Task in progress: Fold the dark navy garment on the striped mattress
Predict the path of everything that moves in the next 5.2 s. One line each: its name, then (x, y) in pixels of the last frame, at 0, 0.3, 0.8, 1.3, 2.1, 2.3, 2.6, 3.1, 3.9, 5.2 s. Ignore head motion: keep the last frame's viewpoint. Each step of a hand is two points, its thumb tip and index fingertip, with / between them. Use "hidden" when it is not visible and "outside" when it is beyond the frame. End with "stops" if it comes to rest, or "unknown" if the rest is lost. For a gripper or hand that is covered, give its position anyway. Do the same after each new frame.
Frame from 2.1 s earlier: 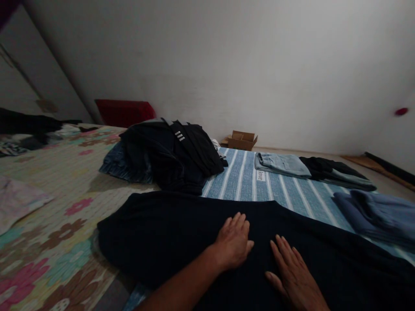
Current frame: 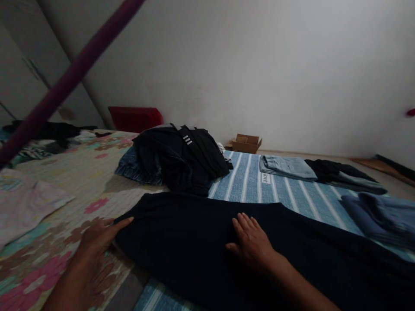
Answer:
dark navy pants: (267, 249) (265, 246) (270, 248) (273, 251) (285, 259) (286, 260) (286, 259) (285, 259) (289, 261) (292, 263)
right hand: (228, 245)/(233, 220) (225, 227)/(232, 209) (225, 227)/(232, 209) (243, 203)/(235, 211) (248, 227)/(250, 224) (241, 230)/(250, 220) (245, 230)/(248, 218) (246, 230)/(246, 218) (266, 232)/(269, 216) (278, 235)/(280, 220)

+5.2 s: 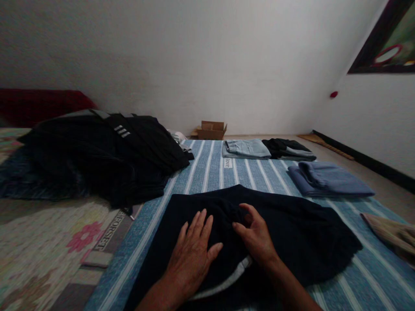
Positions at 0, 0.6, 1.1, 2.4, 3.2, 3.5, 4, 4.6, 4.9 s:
dark navy pants: (255, 237) (255, 238) (256, 239) (255, 238) (258, 240) (257, 238) (254, 231) (249, 225) (247, 227)
right hand: (234, 224)/(237, 207) (236, 227)/(237, 212) (237, 228)/(238, 213) (203, 271)/(214, 226) outside/(189, 263) outside/(191, 263) (196, 280)/(194, 261) (200, 269)/(206, 247) (198, 294)/(211, 249)

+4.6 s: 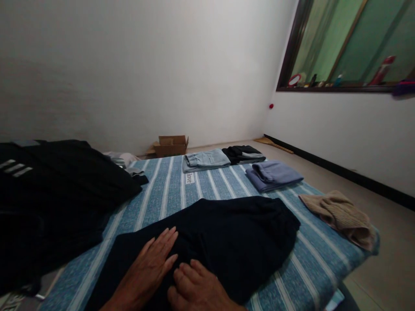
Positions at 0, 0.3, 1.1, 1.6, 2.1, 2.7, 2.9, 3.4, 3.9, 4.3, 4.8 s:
dark navy pants: (217, 244) (216, 247) (222, 258) (220, 259) (221, 258) (220, 261) (219, 263) (221, 260) stops
left hand: (172, 258)/(179, 235) (174, 257)/(179, 235) (201, 268)/(201, 240) (201, 267)/(199, 238) (203, 261)/(200, 233) (205, 269)/(202, 239) (203, 272)/(201, 240) (171, 264)/(170, 242) (174, 268)/(168, 242) (174, 267)/(168, 243) (176, 272)/(174, 246)
right hand: outside/(168, 294) outside/(174, 293) (208, 259)/(212, 247) (202, 263)/(208, 254) (207, 262)/(211, 243) (206, 262)/(205, 248) (189, 268)/(180, 260) (179, 284)/(181, 253) (173, 306)/(189, 253) (171, 305)/(189, 251) (166, 301)/(185, 248)

